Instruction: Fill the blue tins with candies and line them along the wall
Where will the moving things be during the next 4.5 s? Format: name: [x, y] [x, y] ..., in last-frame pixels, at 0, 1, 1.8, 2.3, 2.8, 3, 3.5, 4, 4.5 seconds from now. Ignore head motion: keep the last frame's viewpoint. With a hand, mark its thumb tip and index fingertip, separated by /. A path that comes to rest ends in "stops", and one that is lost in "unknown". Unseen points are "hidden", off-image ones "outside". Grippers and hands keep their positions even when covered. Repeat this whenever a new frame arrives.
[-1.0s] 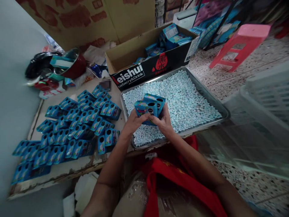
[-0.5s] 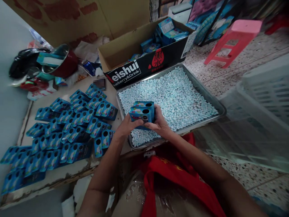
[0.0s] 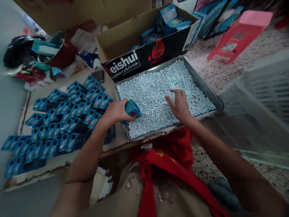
pair of blue tins: [131, 110] [147, 97] [142, 86] [136, 95] [133, 108] [139, 104] [145, 93] [143, 88] [139, 102]
left hand: [133, 120]/[129, 105] [153, 107]/[142, 94] [150, 95]/[137, 82] [142, 104]/[131, 93] [137, 114]/[128, 104] [143, 109]/[134, 99] [153, 100]/[140, 87] [148, 96]/[136, 84] [141, 110]/[135, 97]
right hand: [162, 98]/[165, 92] [162, 71]/[153, 78] [167, 36]/[146, 56] [151, 59]/[146, 74] unknown

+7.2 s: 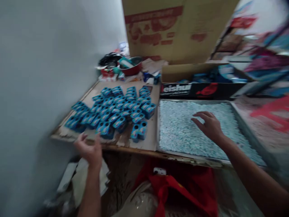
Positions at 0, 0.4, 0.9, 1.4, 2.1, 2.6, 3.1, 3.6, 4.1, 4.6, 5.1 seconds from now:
pair of blue tins: hidden hidden hidden hidden [217, 79] [203, 118] [190, 124] [183, 125] [185, 128] [170, 104] [170, 111]
left hand: [98, 134]/[84, 132] [167, 73]/[162, 73] [213, 71]/[210, 68] [225, 71]/[218, 70] [196, 82]/[191, 77] [205, 139]/[196, 116] [197, 142]/[188, 121] [191, 139]/[174, 121] [191, 143]/[177, 123] [166, 112]/[166, 99] [167, 119]/[169, 107]
right hand: [191, 118]/[191, 117] [227, 77]/[227, 78] [230, 56]/[233, 59] [217, 62]/[227, 60] [248, 83]/[241, 76] [206, 113]/[190, 111] [203, 119]/[190, 116] [187, 127]/[186, 112] [189, 126]/[187, 120] [173, 107]/[172, 106] [203, 109]/[201, 107]

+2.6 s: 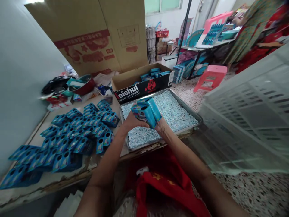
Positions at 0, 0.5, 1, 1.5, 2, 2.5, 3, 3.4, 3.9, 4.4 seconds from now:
pair of blue tins: [146, 112] [142, 120] [139, 123] [143, 125] [128, 109] [132, 115] [146, 111] [143, 107] stops
left hand: [150, 127]/[143, 113] [148, 133]/[141, 119] [149, 131]/[134, 123] [152, 135]/[138, 123] [128, 117]/[124, 107] [132, 123]/[129, 113] [147, 117]/[144, 108] [148, 114]/[140, 103] stops
right hand: [146, 108]/[139, 110] [148, 113]/[143, 114] [138, 124]/[138, 112] [140, 122]/[143, 118] [133, 111]/[133, 110] [154, 103]/[154, 102] [151, 100]/[151, 103] [159, 86]/[150, 91] [154, 82]/[147, 88] [153, 82]/[145, 92]

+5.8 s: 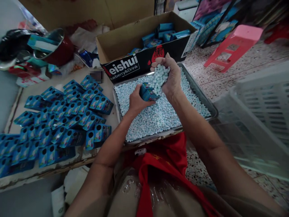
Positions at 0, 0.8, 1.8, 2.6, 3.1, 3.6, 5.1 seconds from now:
pair of blue tins: [148, 93] [138, 93] [140, 89] [140, 101] [118, 122] [102, 119] hidden
blue tin: [90, 140] [90, 140] [90, 140] [90, 140] [87, 150] [85, 142] hidden
blue tin: [102, 133] [102, 133] [102, 133] [102, 133] [90, 145] [92, 137] hidden
left hand: [153, 101]/[142, 85] [145, 103]/[134, 89] [147, 99]/[136, 86] [146, 116]/[134, 94] [105, 144]/[89, 140] [99, 137]/[97, 132] [151, 44]/[150, 40]
right hand: [172, 44]/[155, 63] [159, 72]/[156, 81] [175, 72]/[171, 80] [144, 112]/[136, 89] [121, 129]/[119, 110] [107, 127]/[104, 112] [171, 43]/[169, 35]

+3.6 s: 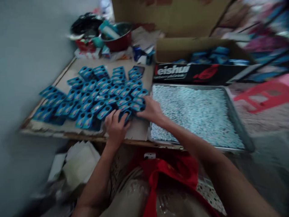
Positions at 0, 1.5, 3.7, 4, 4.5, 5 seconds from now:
pair of blue tins: hidden hidden [193, 111] [189, 119] [184, 111] [170, 94]
blue tin: [116, 118] hidden [110, 115] stops
left hand: [127, 119]/[127, 114] [207, 56]/[207, 53] [188, 122]/[172, 104] [191, 142]/[185, 113] [194, 125]/[178, 106] [164, 105]/[168, 90]
right hand: [137, 113]/[139, 99] [224, 63]/[227, 55] [186, 119]/[197, 105] [186, 130]/[188, 112] [190, 117]/[184, 103] [170, 98]/[172, 99]

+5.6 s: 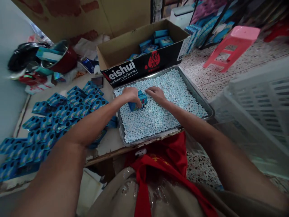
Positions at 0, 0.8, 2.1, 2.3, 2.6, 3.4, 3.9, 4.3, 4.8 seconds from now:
pair of blue tins: [138, 101] [139, 95] [146, 102] [143, 101] [138, 99] [135, 103] [132, 96] [138, 96] [139, 95]
left hand: [139, 108]/[136, 96] [150, 102]/[136, 94] [146, 111]/[142, 101] unknown
right hand: [143, 90]/[145, 94] [154, 58]/[143, 71] unknown

